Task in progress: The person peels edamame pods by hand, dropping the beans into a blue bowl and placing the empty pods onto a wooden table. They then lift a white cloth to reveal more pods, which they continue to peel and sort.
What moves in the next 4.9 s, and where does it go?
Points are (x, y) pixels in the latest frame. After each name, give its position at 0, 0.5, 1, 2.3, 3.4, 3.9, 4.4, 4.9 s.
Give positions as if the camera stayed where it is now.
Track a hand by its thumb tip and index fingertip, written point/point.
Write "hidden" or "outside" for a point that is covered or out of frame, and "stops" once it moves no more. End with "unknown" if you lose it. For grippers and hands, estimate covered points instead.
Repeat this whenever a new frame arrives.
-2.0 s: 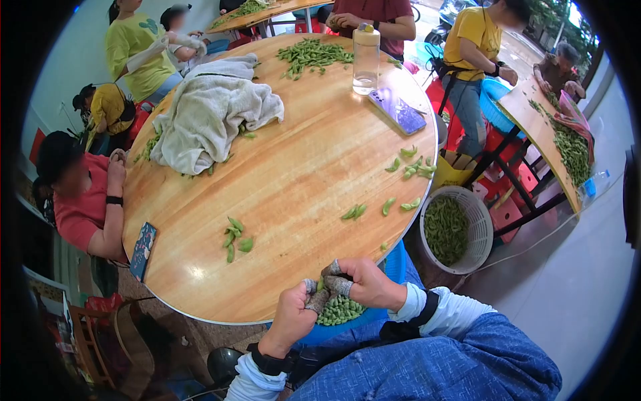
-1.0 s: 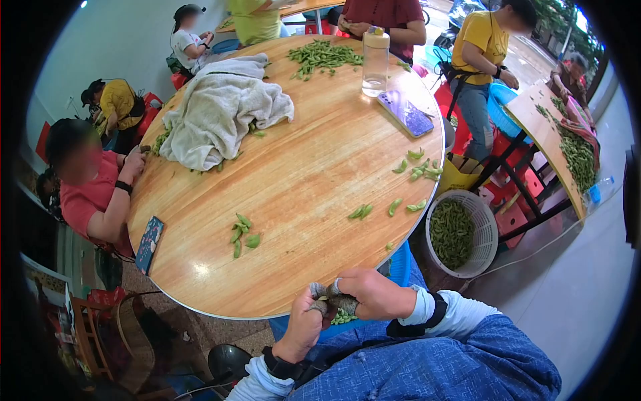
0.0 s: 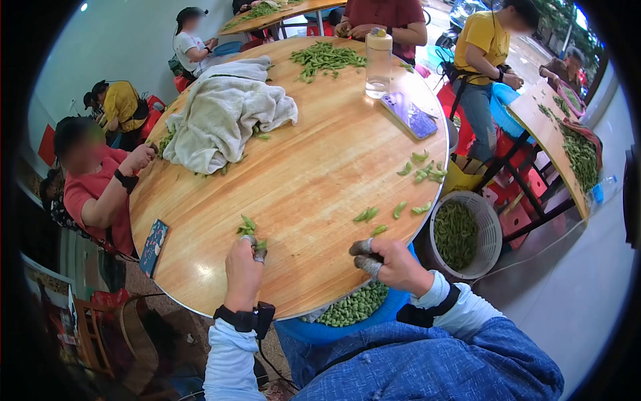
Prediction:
plump green edamame pod: (261, 245) (297, 264) (314, 270) (330, 275) (332, 281) (335, 281) (367, 232) (384, 219)
green edamame pod: hidden hidden (298, 258) (298, 258) (298, 258) (298, 258) (298, 257) (304, 284)
left hand: (262, 250)/(255, 246) (296, 270)/(289, 264) (307, 276)/(303, 271) (329, 285)/(328, 285) (342, 291)/(330, 286) (327, 283)/(334, 287) (294, 262)/(293, 254) (324, 280)/(318, 274)
right hand: (359, 262)/(355, 252) (341, 274)/(335, 262) (335, 277)/(332, 260) (342, 281)/(331, 276) (340, 278)/(335, 280) (345, 285)/(342, 279) (371, 237)/(373, 230) (328, 274)/(322, 270)

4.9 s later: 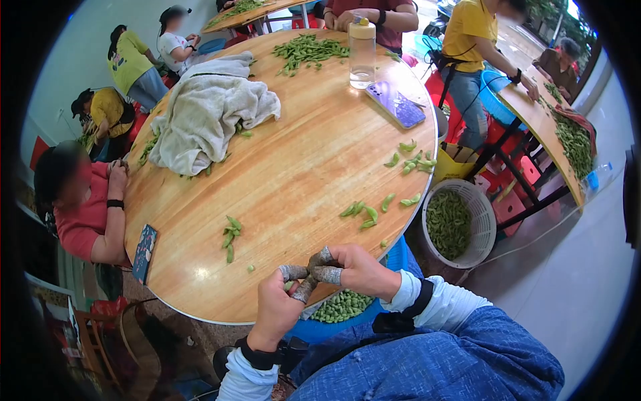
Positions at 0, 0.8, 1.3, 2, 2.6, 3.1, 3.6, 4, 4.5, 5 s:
green edamame pod: (290, 285) (316, 278) (317, 280) (317, 283) (308, 292) (339, 237) (384, 211) hidden hidden hidden
green edamame pod: hidden hidden hidden hidden hidden hidden hidden hidden (228, 234) (255, 254)
left hand: (312, 280)/(305, 274) (316, 290)/(316, 284) (318, 294)/(319, 289) (312, 290)/(315, 285) (300, 288)/(303, 285) (261, 282)/(264, 269) (303, 302)/(303, 293) (324, 312)/(329, 298) (231, 241)/(227, 231) (250, 257)/(235, 236)
right hand: (315, 274)/(309, 270) (324, 281)/(317, 282) (325, 281)/(320, 282) (326, 289)/(322, 282) (335, 300)/(324, 291) (343, 246)/(341, 240) (391, 209)/(390, 202) (372, 226)/(372, 208) (347, 256)/(344, 241) (312, 276)/(306, 262)

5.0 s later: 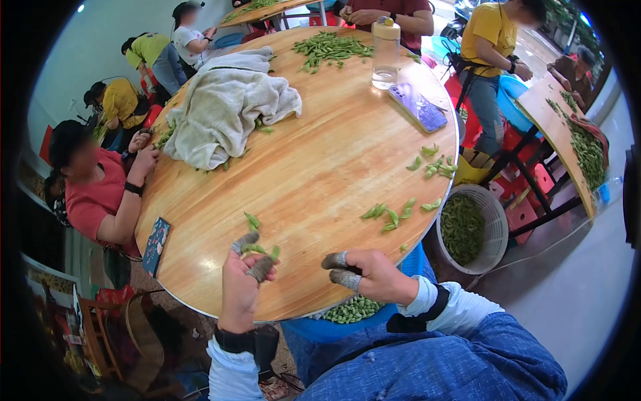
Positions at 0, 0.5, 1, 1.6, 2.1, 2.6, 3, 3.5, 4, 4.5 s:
green edamame pod: (274, 253) (324, 276) (328, 275) (331, 275) (331, 277) (331, 277) (332, 274) (328, 282) (330, 280) (327, 286)
curved green edamame pod: (253, 249) (304, 272) (308, 274) (312, 275) (305, 264) stops
left hand: (269, 256)/(253, 234) (322, 285)/(308, 257) (324, 283)/(309, 258) (329, 286)/(312, 259) (337, 291)/(309, 272) (331, 289)/(335, 290) (329, 284)/(324, 278) (312, 275)/(327, 282) (327, 282)/(334, 284) (328, 284)/(336, 283)
right hand: (333, 277)/(327, 264) (332, 279)/(323, 284) (335, 277)/(332, 286) (337, 277)/(334, 282) (342, 270)/(339, 269) (338, 281)/(332, 279) (339, 276)/(333, 275) (339, 286)/(329, 280) (339, 282)/(335, 274) (341, 283)/(337, 279)

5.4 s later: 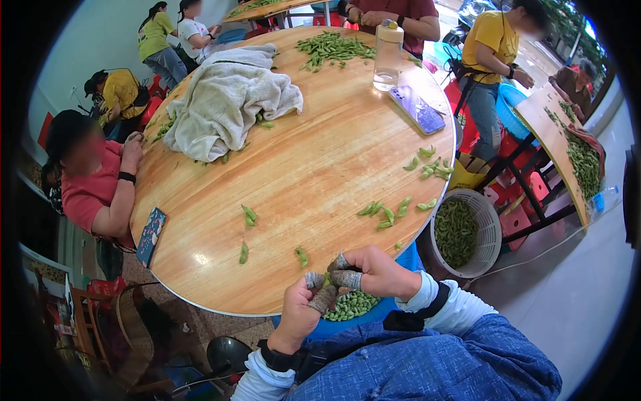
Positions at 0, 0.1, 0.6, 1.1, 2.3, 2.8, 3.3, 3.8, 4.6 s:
green edamame pod: (327, 281) (327, 278) (325, 287) (374, 205) (384, 199) stops
curved green edamame pod: (301, 257) (301, 257) (301, 257) (301, 257) (308, 261) (310, 260) (313, 259) stops
green edamame pod: (249, 213) (249, 213) (249, 213) (249, 213) (255, 208) (320, 258) (327, 259) (338, 270) (330, 267)
left hand: (332, 283)/(334, 282) (328, 286)/(332, 285) (321, 296)/(333, 285) (287, 285)/(279, 273) (257, 208)/(249, 210) (310, 258)/(307, 251) (324, 264)/(327, 266) (334, 281)/(337, 273) (321, 275)/(328, 271)
right hand: (336, 278)/(332, 279) (337, 280)/(332, 279) (338, 286)/(335, 281) (391, 217)/(394, 211) (318, 283)/(314, 272) (331, 260)/(322, 248) (331, 254)/(324, 251) (337, 261)/(329, 266) (337, 268)/(329, 271)

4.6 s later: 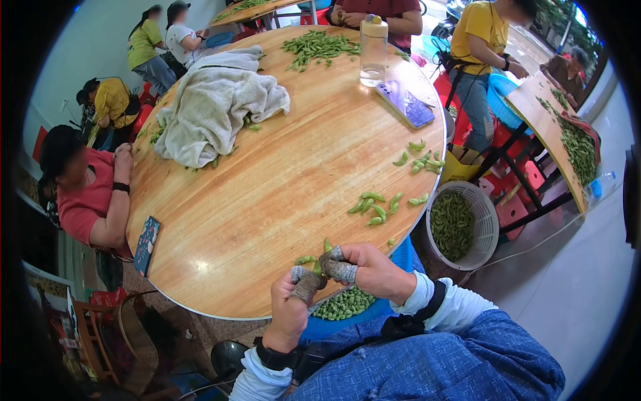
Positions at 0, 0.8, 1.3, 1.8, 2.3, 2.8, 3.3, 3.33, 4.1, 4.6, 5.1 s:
green edamame pod: (317, 269) (321, 268) (315, 266) (318, 269) (312, 277) (320, 268) (319, 282) (319, 282) (319, 271) (319, 281) (325, 287)
left hand: (312, 276)/(319, 272) (324, 284)/(323, 280) (315, 275)/(321, 271) (313, 271)/(318, 271) (307, 277)/(313, 265) (324, 281)/(320, 278) (316, 289)/(316, 283) (315, 290)/(316, 283) (313, 278)/(306, 272) (317, 287)/(318, 285) (327, 296)/(324, 285)
right hand: (328, 269)/(320, 272) (327, 269)/(320, 273) (324, 271)/(317, 272) (329, 269)/(324, 272) (323, 283)/(319, 276) (327, 273)/(319, 273) (327, 285)/(323, 282) (326, 285)/(322, 281) (322, 276)/(313, 275) (330, 281)/(327, 274) (329, 289)/(326, 288)

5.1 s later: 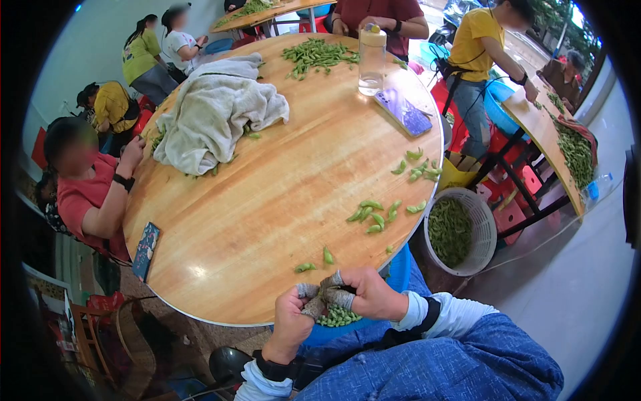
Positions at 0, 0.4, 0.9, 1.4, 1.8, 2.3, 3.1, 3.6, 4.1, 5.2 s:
slim green edamame pod: hidden hidden (322, 283) (327, 291) (326, 290) (330, 292) (365, 239) stops
green edamame pod: (324, 294) (323, 283) (367, 236) stops
short green edamame pod: (327, 256) (327, 256) (327, 256) (327, 256) (327, 256) (327, 256) (333, 255) (335, 265) (333, 277) (331, 280)
left hand: (327, 302)/(324, 292) (317, 290)/(322, 288) (322, 286)/(321, 283) (326, 294)/(325, 291) (325, 295)/(325, 291) (326, 295)/(328, 292) (347, 271)/(333, 262) (325, 269)/(326, 268) (319, 281)/(321, 271) (320, 287)/(319, 272)
right hand: (329, 295)/(327, 295) (334, 274)/(329, 280) (340, 281)/(331, 266) (335, 286)/(329, 286) (335, 287)/(329, 284) (345, 295)/(336, 284) (372, 249)/(373, 238) (349, 273)/(339, 268) (341, 279)/(333, 279) (335, 284)/(330, 283)

